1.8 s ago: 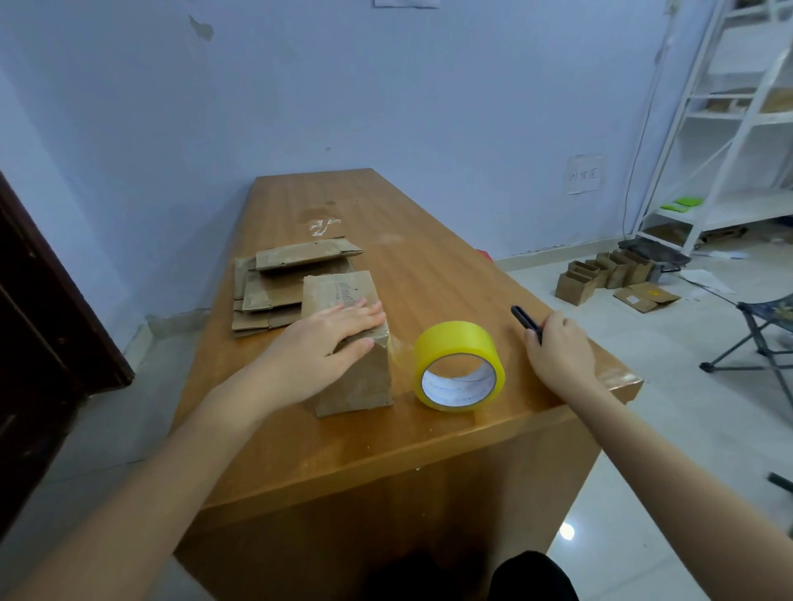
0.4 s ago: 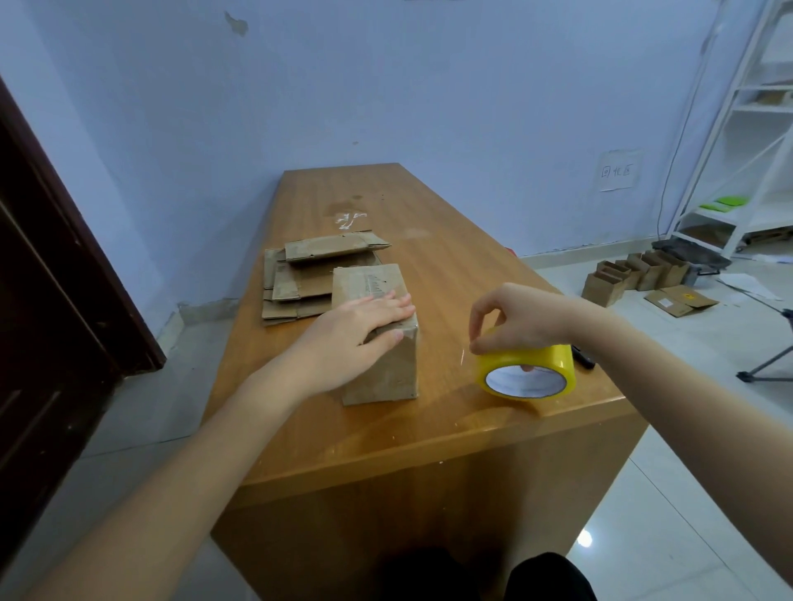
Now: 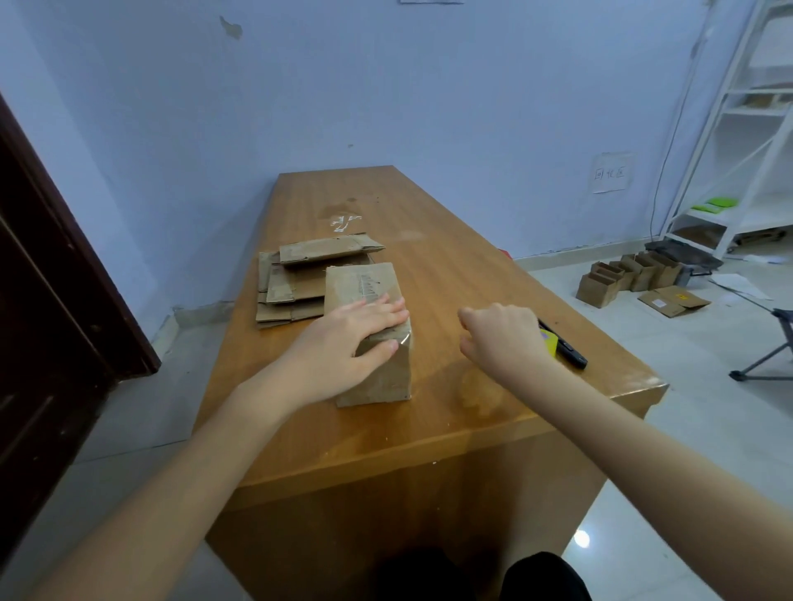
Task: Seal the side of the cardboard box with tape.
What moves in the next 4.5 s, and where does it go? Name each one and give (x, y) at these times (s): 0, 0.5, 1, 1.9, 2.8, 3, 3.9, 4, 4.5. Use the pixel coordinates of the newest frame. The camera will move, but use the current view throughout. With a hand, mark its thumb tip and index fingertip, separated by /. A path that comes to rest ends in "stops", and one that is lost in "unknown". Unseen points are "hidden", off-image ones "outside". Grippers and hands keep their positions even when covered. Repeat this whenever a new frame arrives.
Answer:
small cardboard box: (369, 335) (369, 335) (367, 353) (361, 358) (354, 363) (353, 363) (345, 361) (345, 358) (333, 360)
yellow tape roll: (545, 343) (488, 377) stops
left hand: (400, 336)/(415, 300) (388, 363)/(420, 281) (316, 387)/(345, 340) (344, 377)/(342, 344) (347, 345)/(344, 341) (352, 365)/(343, 343) (334, 353)/(336, 318) (332, 344)/(326, 303) (376, 393)/(328, 347)
right hand: (467, 324)/(467, 321) (434, 330)/(436, 270) (425, 355)/(381, 330) (400, 362)/(388, 335) (387, 335)/(386, 340) (397, 357)/(387, 337) (418, 301)/(393, 297) (415, 227)/(400, 232) (349, 277)/(343, 275)

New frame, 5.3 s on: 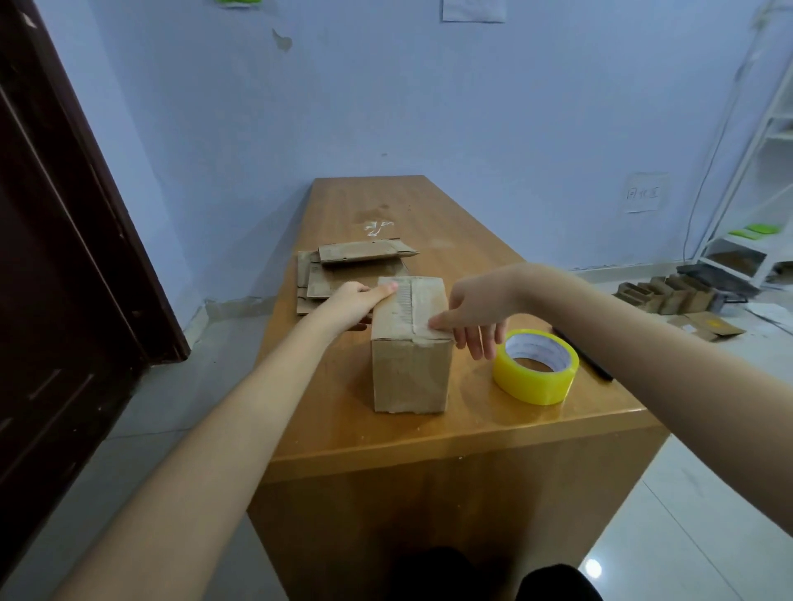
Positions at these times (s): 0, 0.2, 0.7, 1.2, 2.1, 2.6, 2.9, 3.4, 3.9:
yellow tape roll: (535, 367) (535, 367) (538, 370) (557, 340) (554, 335) (553, 315) (530, 319) (521, 328) (554, 327)
left hand: (399, 284)/(391, 302) (395, 291)/(386, 270) (409, 345)/(414, 307) (419, 346)/(421, 290) (458, 286)/(460, 300) (420, 277)/(409, 295) (405, 272)/(395, 293) (405, 278)/(384, 310) (365, 274)/(361, 316)
right hand: (426, 319)/(462, 350) (426, 316)/(460, 347) (525, 388)/(529, 321) (545, 337)/(553, 292) (531, 358)/(535, 282) (516, 331)/(565, 273) (519, 323)/(537, 299) (530, 267)/(583, 304) (504, 280)/(564, 303)

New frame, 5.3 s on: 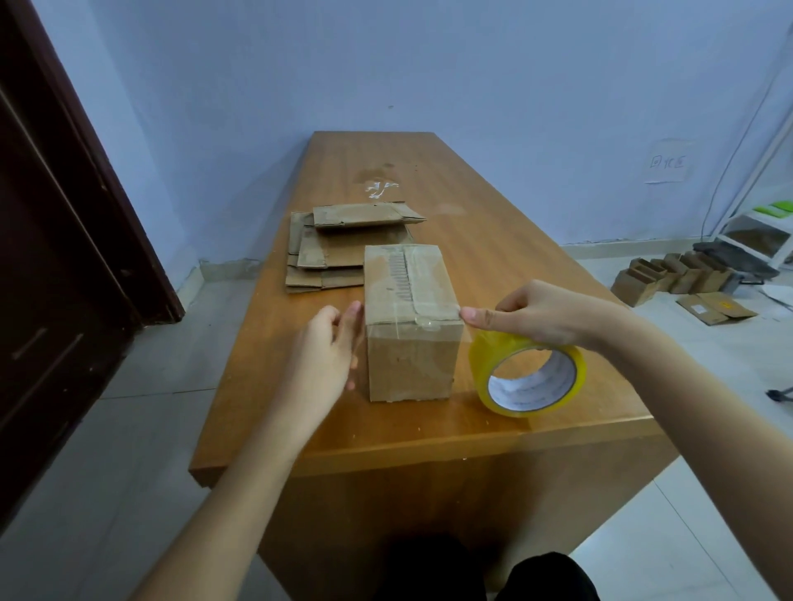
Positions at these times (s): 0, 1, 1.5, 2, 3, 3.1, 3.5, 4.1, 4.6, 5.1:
small cardboard box: (411, 325) (411, 325) (411, 325) (394, 323) stops
yellow tape roll: (528, 368) (508, 382) (517, 380) (506, 366) (527, 359) (527, 360) (530, 360) (527, 366) (542, 371) (542, 366)
left hand: (360, 303)/(360, 326) (360, 344)/(346, 301) (367, 327)/(330, 275) (421, 346)/(423, 291) (410, 349)/(429, 307) (406, 350)/(428, 309) (404, 351)/(428, 307) (406, 347)/(428, 307) (402, 345)/(424, 305) (409, 353)/(415, 297)
right hand: (454, 316)/(527, 313) (432, 324)/(500, 332) (435, 323)/(506, 324) (476, 309)/(526, 337) (490, 296)/(551, 321) (488, 296)/(550, 322) (491, 299)/(553, 323) (487, 305)/(544, 328) (498, 316)/(557, 332) (488, 280)/(522, 343)

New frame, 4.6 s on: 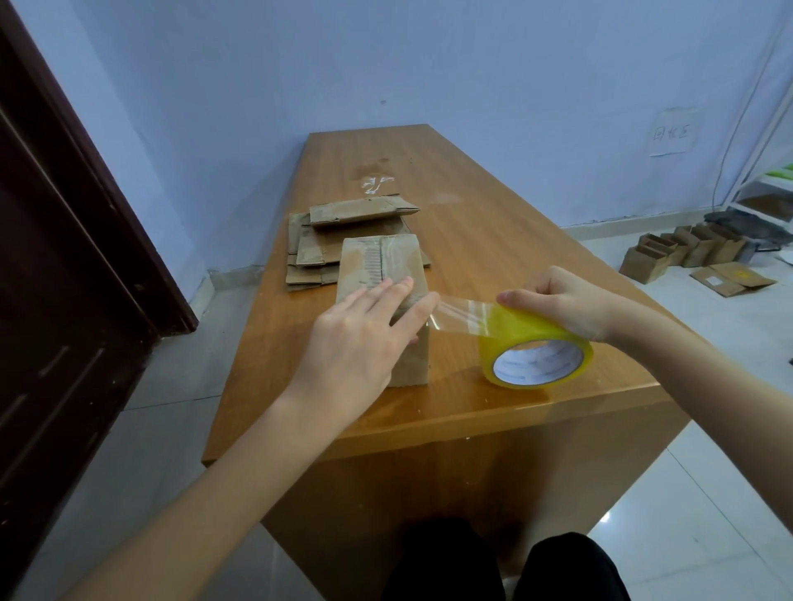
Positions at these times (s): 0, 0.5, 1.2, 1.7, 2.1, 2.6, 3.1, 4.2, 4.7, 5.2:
yellow tape roll: (535, 346) (534, 341) (507, 337) stops
black utility knife: hidden (627, 324) (627, 324) (627, 324) (627, 324) (602, 310) (593, 276) (500, 422) (603, 305) (595, 301)
left hand: (398, 331)/(416, 290) (404, 337)/(407, 283) (401, 337)/(410, 282) (398, 354)/(406, 288) (391, 360)/(403, 287) (417, 341)/(432, 299) (410, 339)/(428, 283) (392, 317)/(419, 293) (397, 313)/(425, 293) (399, 314)/(424, 299)
right hand: (490, 295)/(548, 306) (475, 260)/(517, 321) (414, 324)/(439, 269) (409, 372)/(428, 291) (383, 343)/(416, 265) (594, 311)/(619, 313) (587, 288)/(572, 292) (484, 418)/(443, 380) (627, 309)/(588, 293) (581, 313)/(587, 307)

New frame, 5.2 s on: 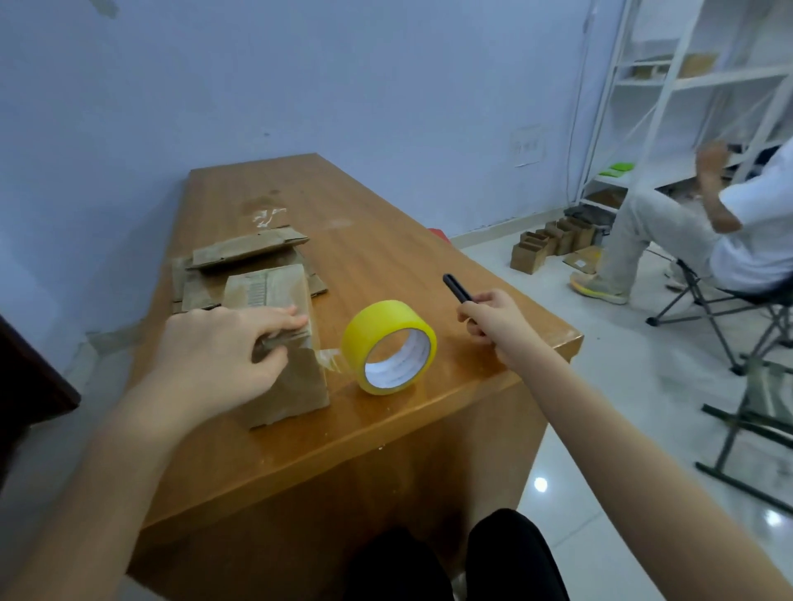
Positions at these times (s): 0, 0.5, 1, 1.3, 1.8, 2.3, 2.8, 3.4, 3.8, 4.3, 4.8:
small cardboard box: (278, 344) (275, 346) (270, 345) (271, 344) (270, 345) (271, 345) (273, 339) (276, 341) (277, 346) (274, 359) (269, 361)
yellow tape roll: (389, 347) (389, 347) (384, 351) (389, 351) (403, 369) (407, 325) (457, 326) (438, 340) stops
black utility knife: (466, 300) (470, 312) hidden hidden hidden hidden (496, 335) stops
left hand: (285, 346)/(309, 327) (282, 344)/(308, 320) (288, 338)/(310, 314) (290, 334)/(313, 301) (299, 342)/(315, 304) (291, 384)/(307, 330) (299, 398)/(301, 314) (215, 377)/(206, 279) (239, 375)/(256, 316) (241, 376)/(249, 332) (243, 376)/(247, 332)
right hand: (460, 312)/(465, 306) (468, 308)/(485, 307) (328, 305)/(342, 319) (333, 347)/(343, 350) (347, 342)/(349, 345) (391, 301)/(400, 303) (441, 362)/(427, 334) (336, 336)/(295, 305) (340, 351)/(295, 327) (320, 354)/(298, 336) (298, 356)/(291, 338)

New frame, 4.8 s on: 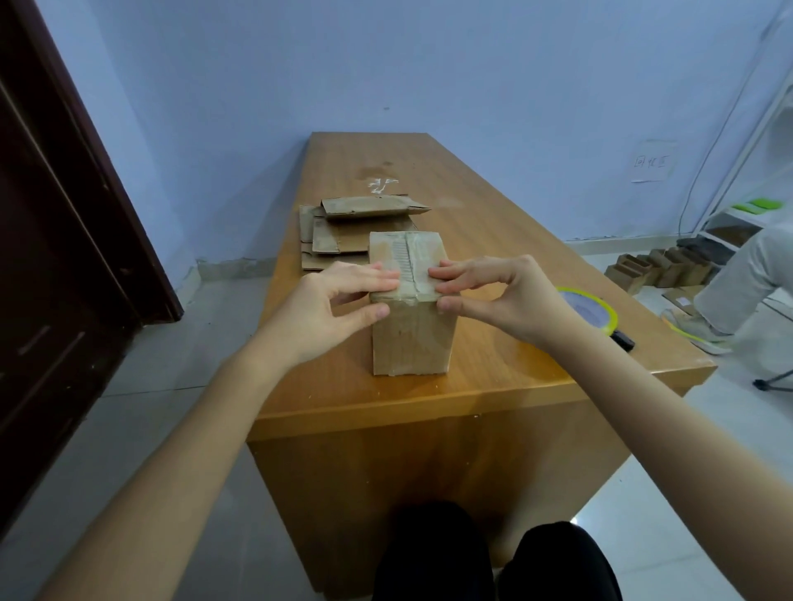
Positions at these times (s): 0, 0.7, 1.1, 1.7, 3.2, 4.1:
small cardboard box: (411, 304) (413, 304) (413, 304) (415, 306) (419, 305) (408, 287)
left hand: (387, 311)/(401, 273) (385, 306)/(399, 281) (396, 308)/(397, 292) (409, 301)/(390, 292) (384, 228)/(393, 224) (412, 193)/(360, 214)
right hand: (441, 305)/(433, 288) (446, 309)/(432, 288) (437, 303)/(435, 301) (427, 298)/(437, 296) (453, 268)/(465, 264) (472, 236)/(481, 270)

